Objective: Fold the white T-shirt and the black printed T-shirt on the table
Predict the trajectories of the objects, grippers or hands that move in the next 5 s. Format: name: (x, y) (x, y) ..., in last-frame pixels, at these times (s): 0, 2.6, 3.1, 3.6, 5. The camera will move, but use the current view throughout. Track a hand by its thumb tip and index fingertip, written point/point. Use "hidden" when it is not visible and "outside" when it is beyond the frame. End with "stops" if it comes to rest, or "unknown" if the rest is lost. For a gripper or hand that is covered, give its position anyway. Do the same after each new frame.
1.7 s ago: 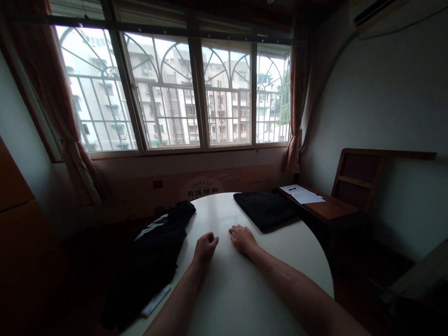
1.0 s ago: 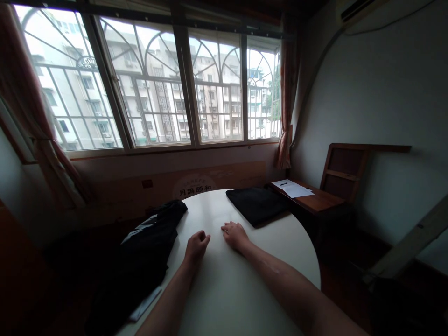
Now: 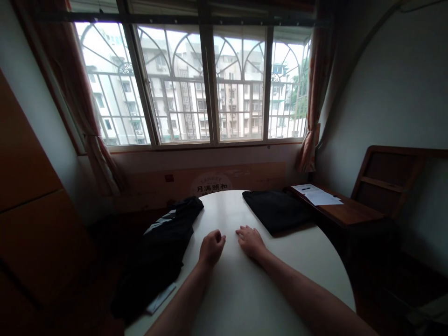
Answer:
black Nike T-shirt: (165, 241) (250, 255) (246, 264) (244, 269) (243, 274)
left hand: (224, 236)/(219, 243) (219, 256)/(226, 244) (215, 244)/(216, 248) (231, 248)/(232, 242) (245, 255)/(251, 249)
right hand: (240, 239)/(235, 232) (305, 194)/(294, 193) (278, 214)/(269, 208) (272, 222)/(274, 212) (262, 227)/(257, 223)

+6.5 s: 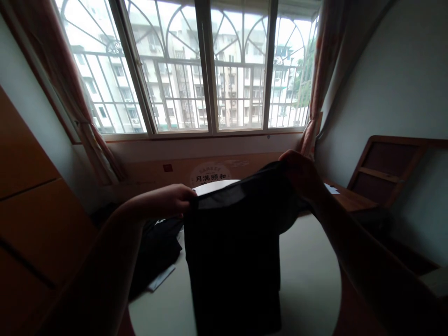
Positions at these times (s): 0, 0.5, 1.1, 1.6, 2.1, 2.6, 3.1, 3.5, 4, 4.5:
black Nike T-shirt: (234, 252) (238, 186) (220, 216) (232, 240) (226, 244) (226, 244) (223, 256) (221, 253) (226, 244) (225, 244)
right hand: (276, 170)/(280, 168) (330, 89)/(326, 116) (279, 93)/(286, 113) (258, 185)/(253, 185) (252, 174)/(252, 165) (284, 285)/(276, 272) outside/(272, 307) outside/(253, 310) (250, 290)/(237, 262) (268, 268)/(247, 247)

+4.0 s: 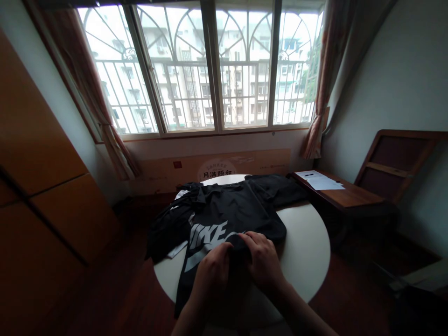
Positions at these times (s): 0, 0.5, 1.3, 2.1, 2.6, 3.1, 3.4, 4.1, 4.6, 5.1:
black Nike T-shirt: (230, 226) (229, 224) (231, 226) (235, 240) (237, 239) (240, 239) (240, 239) (230, 214) (230, 216) (231, 221)
left hand: (226, 253)/(234, 250) (217, 264)/(232, 247) (173, 254)/(181, 246) unknown
right hand: (248, 255)/(237, 235) (262, 239)/(246, 224) (298, 246)/(279, 232) (327, 274)/(310, 254) (334, 287)/(314, 270) (305, 226)/(293, 220) (287, 203)/(281, 201) (269, 178)/(271, 181) (274, 169)/(275, 169) (278, 182)/(278, 181)

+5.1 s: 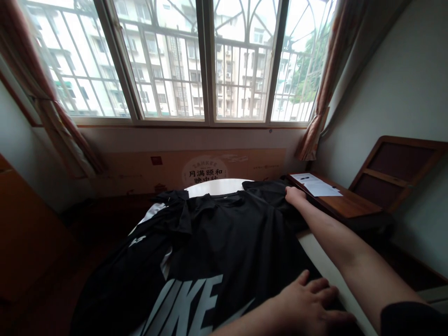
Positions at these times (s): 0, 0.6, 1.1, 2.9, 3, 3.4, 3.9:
black Nike T-shirt: (231, 261) (232, 259) (233, 261) (224, 268) stops
left hand: outside/(356, 319) outside/(331, 319) (333, 321)/(335, 304) (153, 205)/(155, 213) (160, 207)/(158, 216) (159, 206)/(159, 213) (160, 214)/(151, 196)
right hand: (287, 195)/(286, 193) (252, 191)/(254, 191) (254, 180)/(252, 178) (206, 218)/(200, 217) stops

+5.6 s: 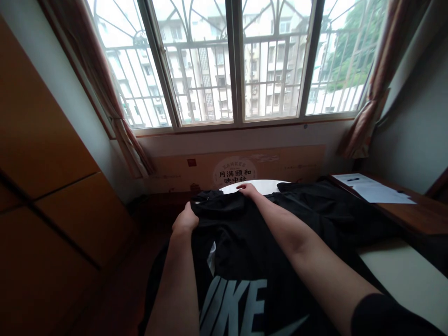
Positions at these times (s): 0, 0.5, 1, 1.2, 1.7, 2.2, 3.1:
right hand: (240, 192)/(236, 189) (243, 193)/(241, 188) (279, 239)/(270, 220) (304, 206)/(297, 195) (302, 194)/(305, 194) (309, 191)/(309, 193) (269, 204)/(271, 195)

